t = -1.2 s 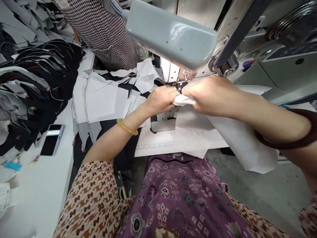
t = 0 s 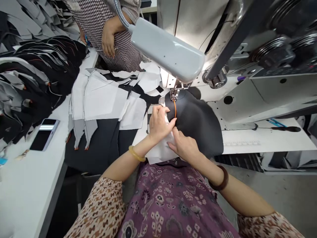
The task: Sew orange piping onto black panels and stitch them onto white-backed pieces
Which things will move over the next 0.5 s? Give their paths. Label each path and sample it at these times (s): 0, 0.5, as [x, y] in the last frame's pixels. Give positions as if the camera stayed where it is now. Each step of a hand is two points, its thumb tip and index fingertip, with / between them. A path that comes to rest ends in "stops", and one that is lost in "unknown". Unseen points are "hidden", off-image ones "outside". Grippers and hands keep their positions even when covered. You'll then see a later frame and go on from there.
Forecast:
left hand: [174, 117]/[169, 110] [173, 125]/[165, 119]
right hand: [170, 140]/[173, 127] [198, 145]/[197, 142]

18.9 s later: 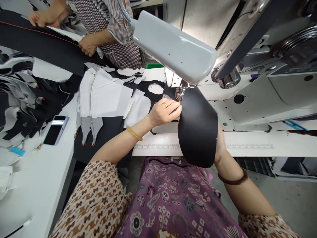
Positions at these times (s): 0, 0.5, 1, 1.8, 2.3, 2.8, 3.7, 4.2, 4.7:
black panel with orange piping and white backing: [197, 127] [195, 120] [195, 117] [196, 110] [197, 109] stops
long white-backed piece with piped edge: [105, 98] [105, 98] [105, 98] [105, 98] [105, 98] [99, 104] [140, 137] [173, 165] [173, 165]
curved black panel: hidden hidden hidden hidden hidden hidden [146, 132] [146, 126] [152, 125]
left hand: [177, 111]/[180, 110] [177, 110]/[180, 110] [177, 107]/[181, 109] [178, 106]/[181, 106] [131, 122]/[132, 122] [100, 116]/[90, 123] [139, 134]/[133, 128] [141, 133]/[145, 136] [147, 123]/[150, 128]
right hand: [207, 117]/[188, 119] [204, 114]/[202, 112] [201, 106]/[200, 104] [198, 94]/[198, 92] unknown

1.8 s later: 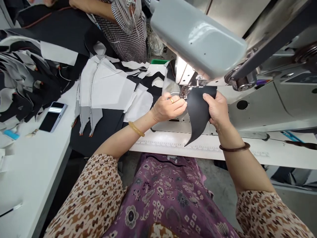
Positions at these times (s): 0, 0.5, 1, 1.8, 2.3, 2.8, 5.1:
long white-backed piece with piped edge: [105, 89] [105, 89] [100, 94] [139, 133] [171, 163] [171, 163] [203, 142]
curved black panel: hidden hidden hidden [146, 128] [147, 122] [153, 121] [184, 104]
left hand: [182, 105]/[185, 105] [131, 117]/[132, 116] [100, 107]/[89, 113] [139, 129]/[132, 122] [142, 129]/[145, 132] [149, 119]/[151, 124] [180, 115]/[186, 104]

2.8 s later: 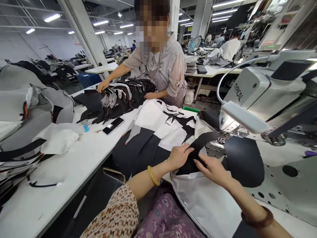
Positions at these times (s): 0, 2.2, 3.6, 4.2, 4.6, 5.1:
long white-backed piece with piped edge: [206, 202] [243, 194] [241, 197] [282, 203] [271, 182] [270, 175]
curved black panel: [194, 151] [221, 147] [220, 140] [234, 152] [233, 148] [237, 150]
left hand: [193, 148]/[192, 153] [218, 154]/[225, 147] [214, 150]/[223, 145] [218, 151]/[223, 146] [223, 156]/[217, 150] [223, 151]/[225, 151]
right hand: [194, 160]/[200, 165] [226, 133]/[222, 132] [235, 149]/[232, 148] [232, 170]/[227, 171] [242, 168]/[228, 164] [242, 168]/[235, 169]

